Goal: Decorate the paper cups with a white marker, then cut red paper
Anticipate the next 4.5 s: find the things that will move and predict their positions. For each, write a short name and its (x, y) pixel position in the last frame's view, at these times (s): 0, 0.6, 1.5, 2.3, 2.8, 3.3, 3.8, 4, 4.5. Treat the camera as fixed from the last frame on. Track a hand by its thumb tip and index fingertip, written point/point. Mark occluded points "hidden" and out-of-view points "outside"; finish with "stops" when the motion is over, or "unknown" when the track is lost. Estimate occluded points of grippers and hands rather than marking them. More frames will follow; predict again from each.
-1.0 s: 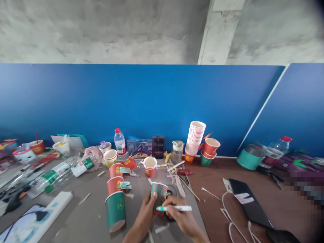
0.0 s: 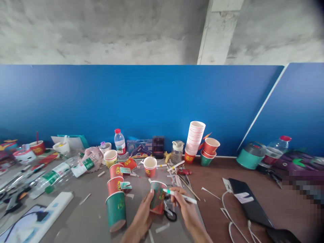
white marker with green band: (180, 196) (178, 198) (181, 195) (179, 198) (181, 198) (178, 207) (180, 204) (179, 206) (177, 206)
left hand: (154, 189)/(160, 195) (156, 190)/(161, 192) (156, 191)/(161, 190) (158, 194)/(159, 189) (160, 196)/(157, 188) (163, 198)/(158, 189) (166, 201)/(158, 189) stops
right hand: (174, 191)/(171, 193) (173, 192)/(169, 194) (175, 190)/(172, 192) (174, 192)/(170, 194) (174, 193)/(170, 194) (171, 201)/(166, 202) (172, 200)/(168, 199) (171, 201)/(166, 201) (170, 201)/(166, 201)

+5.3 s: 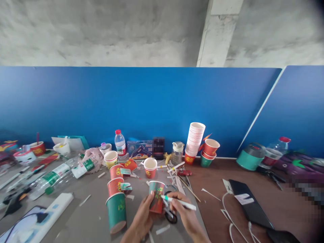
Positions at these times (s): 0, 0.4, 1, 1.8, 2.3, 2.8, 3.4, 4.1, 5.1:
white marker with green band: (179, 202) (177, 201) (174, 207) (178, 201) (174, 204) (172, 209) (181, 198) (176, 201) (175, 202)
right hand: (172, 198)/(168, 199) (171, 198)/(167, 200) (169, 204)/(165, 207) (172, 198)/(169, 199) (168, 203)/(165, 205) (167, 206)/(163, 209) (174, 196)/(170, 199) (170, 198)/(167, 201) (169, 200)/(167, 203)

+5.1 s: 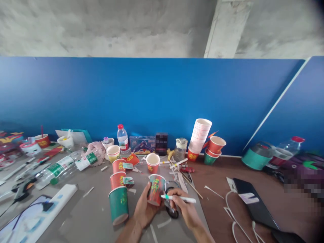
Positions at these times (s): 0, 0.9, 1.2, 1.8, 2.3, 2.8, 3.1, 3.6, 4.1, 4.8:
red and green paper cup: (156, 190) (157, 190) (157, 189) (155, 189) (156, 189) (159, 192) (161, 194) stops
white marker with green band: (178, 198) (181, 199) (181, 198) (179, 199) (178, 202) (182, 196) (185, 193) (184, 192) (185, 194) (184, 197)
right hand: (172, 197)/(169, 199) (174, 197)/(170, 199) (175, 195)/(172, 198) (173, 196)/(170, 200) (173, 199)/(169, 202) (177, 192)/(173, 196) (179, 188)/(176, 192) (181, 186)/(177, 190) (180, 188)/(176, 191) (177, 190)/(173, 190)

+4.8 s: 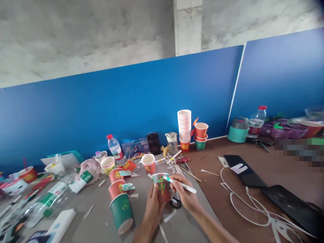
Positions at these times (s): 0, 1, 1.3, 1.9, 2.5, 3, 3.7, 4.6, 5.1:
right hand: (173, 179)/(170, 181) (174, 181)/(171, 182) (175, 180)/(172, 180) (173, 183)/(170, 182) (175, 182)/(171, 181) (174, 182)/(170, 183) (175, 181)/(172, 182) (175, 184)/(171, 189) (175, 182)/(172, 184)

